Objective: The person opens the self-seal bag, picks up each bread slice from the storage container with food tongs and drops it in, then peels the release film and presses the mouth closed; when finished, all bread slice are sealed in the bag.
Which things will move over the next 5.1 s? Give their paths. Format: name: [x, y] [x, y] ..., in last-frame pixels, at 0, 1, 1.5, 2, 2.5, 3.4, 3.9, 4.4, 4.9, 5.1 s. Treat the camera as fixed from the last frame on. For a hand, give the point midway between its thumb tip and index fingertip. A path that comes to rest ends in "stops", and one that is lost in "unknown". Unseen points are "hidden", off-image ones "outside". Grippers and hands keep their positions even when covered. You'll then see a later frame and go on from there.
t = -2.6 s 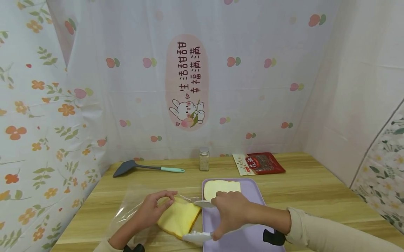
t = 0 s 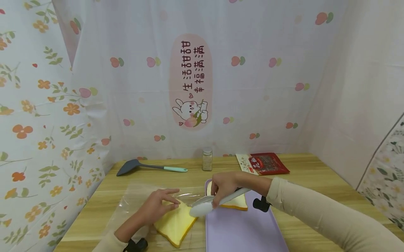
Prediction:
white-tipped metal food tongs: [222, 198] [223, 190] [227, 201] [232, 209] [226, 217] [227, 212] [228, 209] [229, 208] [232, 206] [231, 205]
bread slice with yellow crust: [175, 223] [176, 213] [177, 219] [176, 220] [174, 218] [175, 218] [171, 217] [172, 216] stops
left hand: [181, 207] [183, 205] [183, 205] [180, 202] [179, 199] [179, 205] [184, 208] [181, 201] stops
right hand: [217, 207] [215, 194] [219, 205] [221, 211] [216, 218] [213, 217] [214, 213] [215, 212] stops

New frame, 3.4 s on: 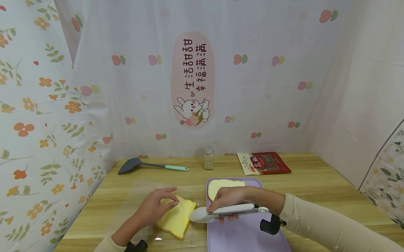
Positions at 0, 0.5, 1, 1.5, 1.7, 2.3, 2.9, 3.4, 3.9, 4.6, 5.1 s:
white-tipped metal food tongs: [229, 211] [230, 208] [231, 207] [233, 205] [233, 205] [229, 203] [227, 206] [223, 211] [229, 205] [228, 201] [227, 199]
right hand: [214, 217] [215, 212] [216, 211] [219, 211] [219, 210] [216, 207] [214, 209] [213, 214] [216, 207] [212, 202] [212, 198]

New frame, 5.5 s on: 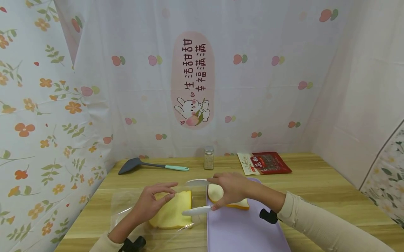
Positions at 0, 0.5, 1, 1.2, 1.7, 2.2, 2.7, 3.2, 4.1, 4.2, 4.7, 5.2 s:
white-tipped metal food tongs: [226, 196] [227, 195] [226, 197] [227, 198] [236, 196] [254, 194] [270, 192] [276, 193] [275, 191] [275, 191] [269, 192] [259, 192]
bread slice with yellow crust: [228, 194] [228, 194] [228, 194] [228, 194] [228, 194] [228, 194] [228, 194] [228, 194] [226, 193] [226, 193] [217, 195] [210, 201]
right hand: [210, 194] [211, 193] [211, 196] [212, 197] [222, 195] [241, 194] [258, 192] [263, 192] [260, 191] [261, 191] [254, 193] [246, 194]

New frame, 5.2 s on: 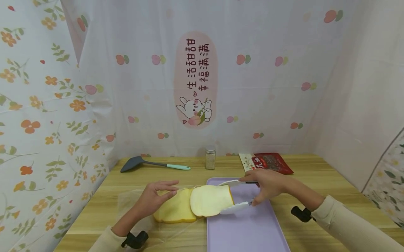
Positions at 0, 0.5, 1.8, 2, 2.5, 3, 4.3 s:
white-tipped metal food tongs: [260, 193] [254, 192] [240, 198] [237, 199] [230, 197] [224, 200] [218, 202]
bread slice with yellow crust: [211, 200] [206, 202] [192, 202] [188, 204] [182, 198] [177, 206] [173, 207]
right hand: [247, 194] [241, 193] [229, 198] [226, 200] [218, 198] [213, 201] [207, 202]

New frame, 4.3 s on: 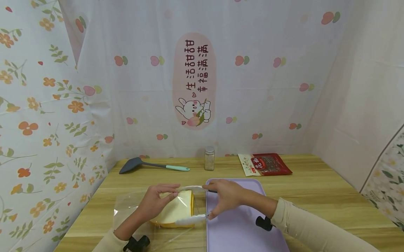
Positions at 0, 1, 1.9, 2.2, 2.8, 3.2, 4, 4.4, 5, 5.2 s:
white-tipped metal food tongs: [218, 203] [222, 206] [228, 216] [235, 215] [256, 209] [276, 207] [308, 204] [316, 207] stops
right hand: [206, 203] [213, 206] [217, 217] [225, 215] [247, 208] [265, 203] [303, 199] [314, 201] [309, 199] [298, 194]

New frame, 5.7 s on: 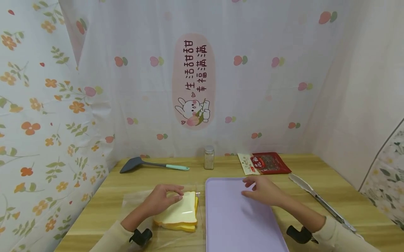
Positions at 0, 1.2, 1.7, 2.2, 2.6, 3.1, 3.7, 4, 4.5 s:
left hand: [185, 198] [195, 178] [196, 184] [195, 183] [195, 182] [196, 180] [195, 183] stops
right hand: [245, 190] [203, 183] [200, 184] [199, 182] stops

